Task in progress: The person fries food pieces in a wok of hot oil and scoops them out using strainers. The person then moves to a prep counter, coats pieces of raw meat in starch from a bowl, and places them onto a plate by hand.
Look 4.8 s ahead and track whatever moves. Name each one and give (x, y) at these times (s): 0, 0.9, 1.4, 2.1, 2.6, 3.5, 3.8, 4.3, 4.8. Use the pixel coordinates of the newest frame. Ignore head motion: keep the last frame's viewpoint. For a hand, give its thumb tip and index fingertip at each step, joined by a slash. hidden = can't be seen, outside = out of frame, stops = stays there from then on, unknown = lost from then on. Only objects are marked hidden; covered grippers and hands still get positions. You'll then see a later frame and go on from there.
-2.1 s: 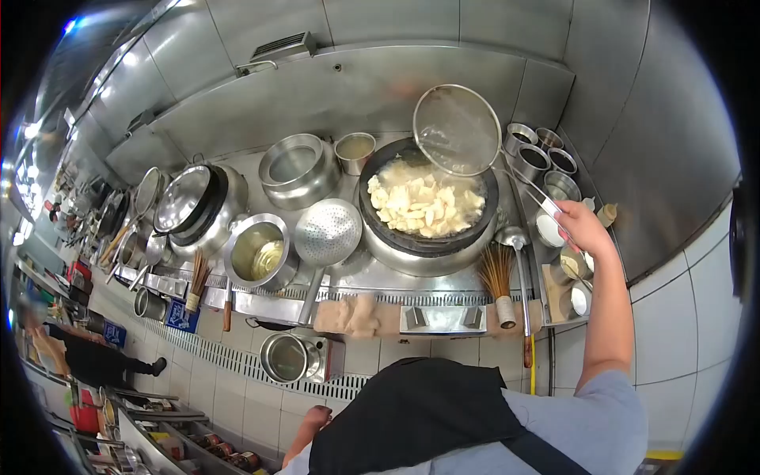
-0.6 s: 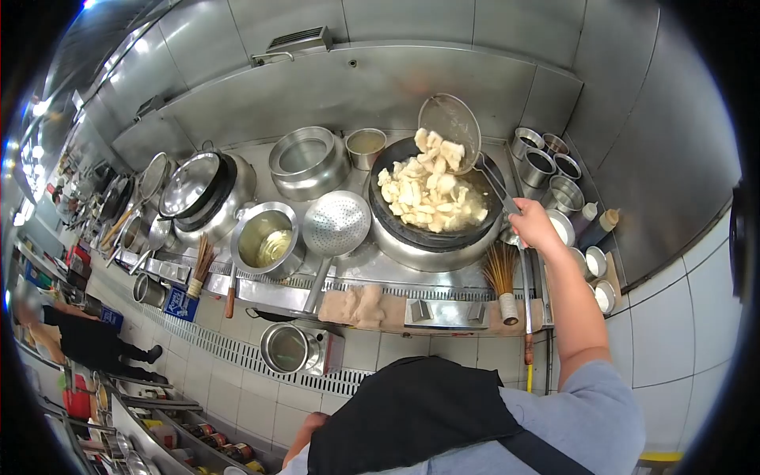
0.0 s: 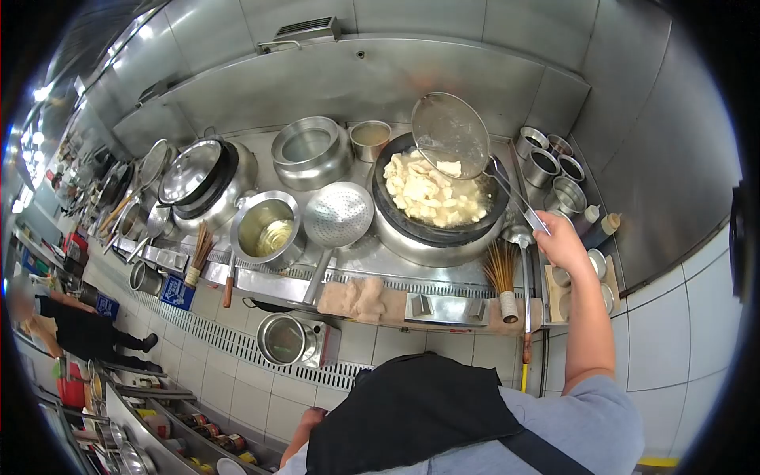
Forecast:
long-handled wire mesh strainer: (451, 135) (484, 179) (472, 149) (518, 177) (439, 168) (424, 177) (435, 179) (434, 144) (429, 191)
left hand: (326, 411)/(327, 411) (321, 408)/(320, 408) (320, 397)/(318, 397) (326, 398)/(324, 397) (342, 410)/(339, 410) (327, 410)/(325, 414) (322, 405)/(325, 402) (321, 403)/(319, 408) (317, 388)/(313, 389)
right hand: (537, 234)/(531, 217) (492, 273)/(492, 262) (511, 271)/(511, 250) (541, 247)/(540, 235) (521, 277)/(512, 256) (516, 238)/(500, 213) (533, 239)/(517, 214) (556, 237)/(547, 211) (532, 297)/(522, 279)

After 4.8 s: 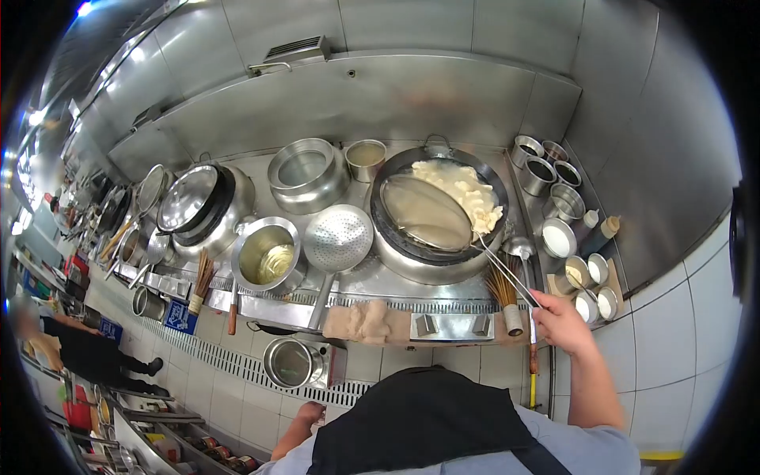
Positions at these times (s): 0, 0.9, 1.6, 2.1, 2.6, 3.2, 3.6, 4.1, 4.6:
long-handled wire mesh strainer: (427, 214) (441, 200) (473, 196) (521, 191) (467, 155) (420, 191) (466, 189) (446, 205) (465, 165)
left hand: (326, 409)/(322, 411) (334, 433)/(331, 430) (334, 427)/(333, 425) (335, 423)/(332, 421) (340, 435)/(338, 434) (337, 437)/(336, 436) (332, 431)/(331, 430) (318, 417)/(317, 415) (317, 422)/(319, 424)
right hand: (535, 313)/(525, 296) (522, 290)/(515, 282) (540, 292)/(532, 286) (545, 264)/(543, 256) (521, 221)/(516, 216) (521, 230)/(509, 220) (605, 236)/(591, 219) (581, 270)/(573, 255) (542, 245)/(543, 243)

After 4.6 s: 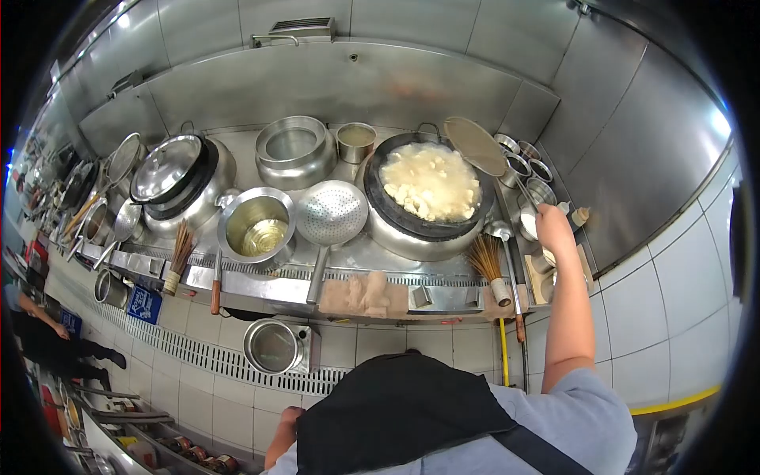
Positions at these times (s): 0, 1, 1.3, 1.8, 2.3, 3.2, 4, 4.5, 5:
long-handled wire mesh strainer: (475, 146) (451, 156) (447, 153) (448, 166) (416, 137) (429, 182) (442, 156) (457, 133) (438, 145)
right hand: (539, 215)/(539, 215) (505, 240)/(498, 239) (533, 241)/(528, 233) (513, 243)/(508, 229) (483, 199)/(474, 175) (527, 272)/(517, 260) (481, 236)/(480, 233) (511, 199)/(507, 194) (491, 201)/(488, 197)

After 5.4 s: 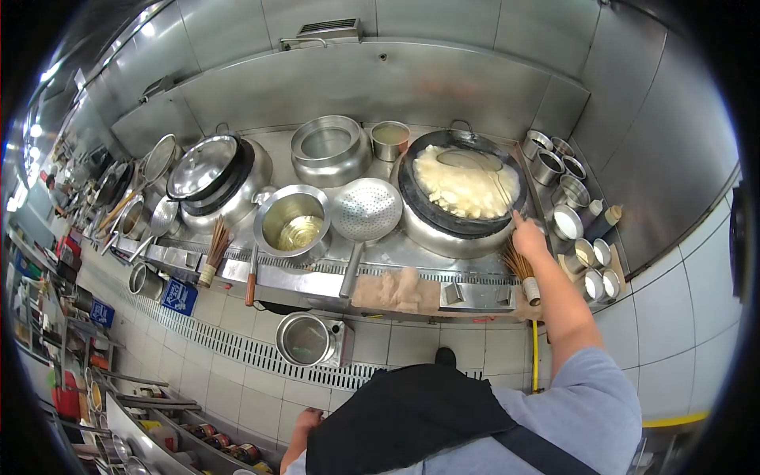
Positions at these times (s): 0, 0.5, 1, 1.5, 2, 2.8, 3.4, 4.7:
left hand: (323, 415)/(321, 411) (331, 429)/(329, 429) (334, 394)/(333, 396) (380, 437)/(372, 433) (386, 429)/(385, 423) (389, 438)/(382, 440) (394, 428)/(387, 429) (391, 413)/(385, 406)
right hand: (522, 232)/(518, 213) (494, 396)/(492, 392) (508, 361)/(508, 354) (536, 423)/(537, 423) (548, 411)/(546, 412) (542, 427)/(543, 425) (528, 435)/(528, 441) outside

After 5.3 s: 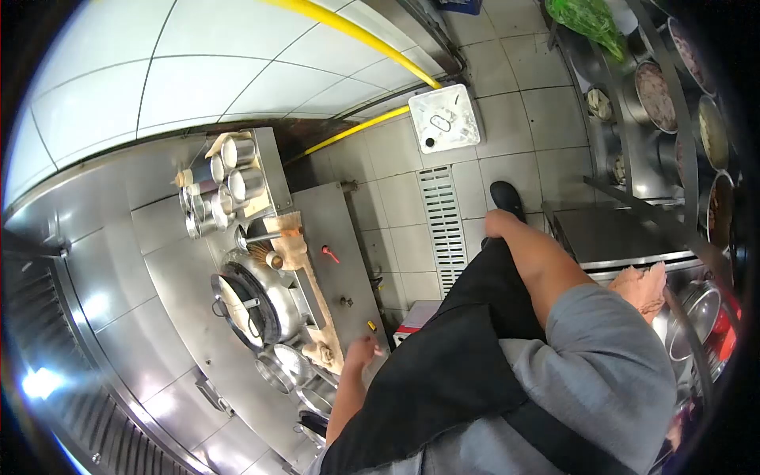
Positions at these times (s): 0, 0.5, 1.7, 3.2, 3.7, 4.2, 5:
long-handled wire mesh strainer: (230, 304) (230, 304) (230, 304) (230, 304) (229, 309) (237, 323) (225, 333)
left hand: (372, 344)/(375, 345) (386, 332)/(393, 332) (388, 310)/(387, 311) (426, 364)/(431, 363) (422, 364)/(426, 363) (423, 347)/(427, 346) (448, 331)/(454, 330)
right hand: (493, 229)/(491, 226) (520, 187)/(523, 187) (519, 194)/(524, 193) (270, 280)/(265, 270) (229, 317)/(226, 314) (220, 316)/(220, 315) (221, 326)/(225, 323)

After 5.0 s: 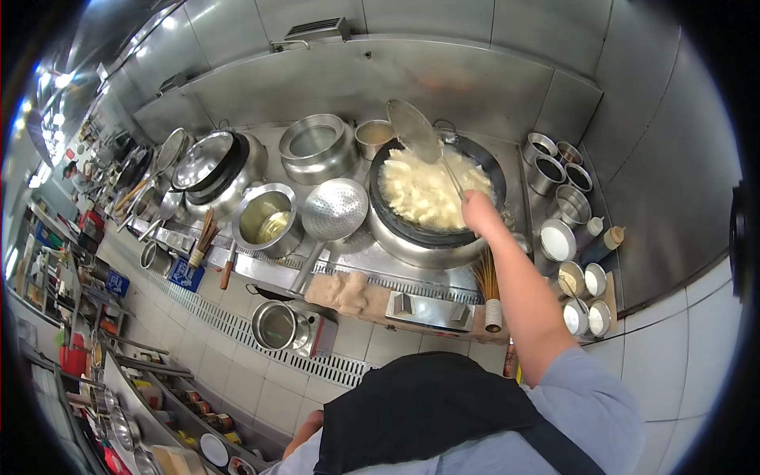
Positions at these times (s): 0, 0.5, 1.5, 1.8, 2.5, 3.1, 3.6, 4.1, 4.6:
long-handled wire mesh strainer: (414, 131) (425, 182) (440, 138) (418, 159) (478, 148) (427, 147) (450, 151) (451, 166) (440, 160)
left hand: (332, 416)/(328, 416) (324, 401)/(321, 401) (324, 408)/(320, 407) stops
right hand: (467, 203)/(464, 207) (497, 273)/(496, 269) (501, 200)/(495, 197) (484, 222)/(477, 218) (524, 215)/(523, 216) (495, 236)/(495, 243) (552, 261)/(549, 263) (521, 255)/(518, 247) (502, 239)/(502, 235)

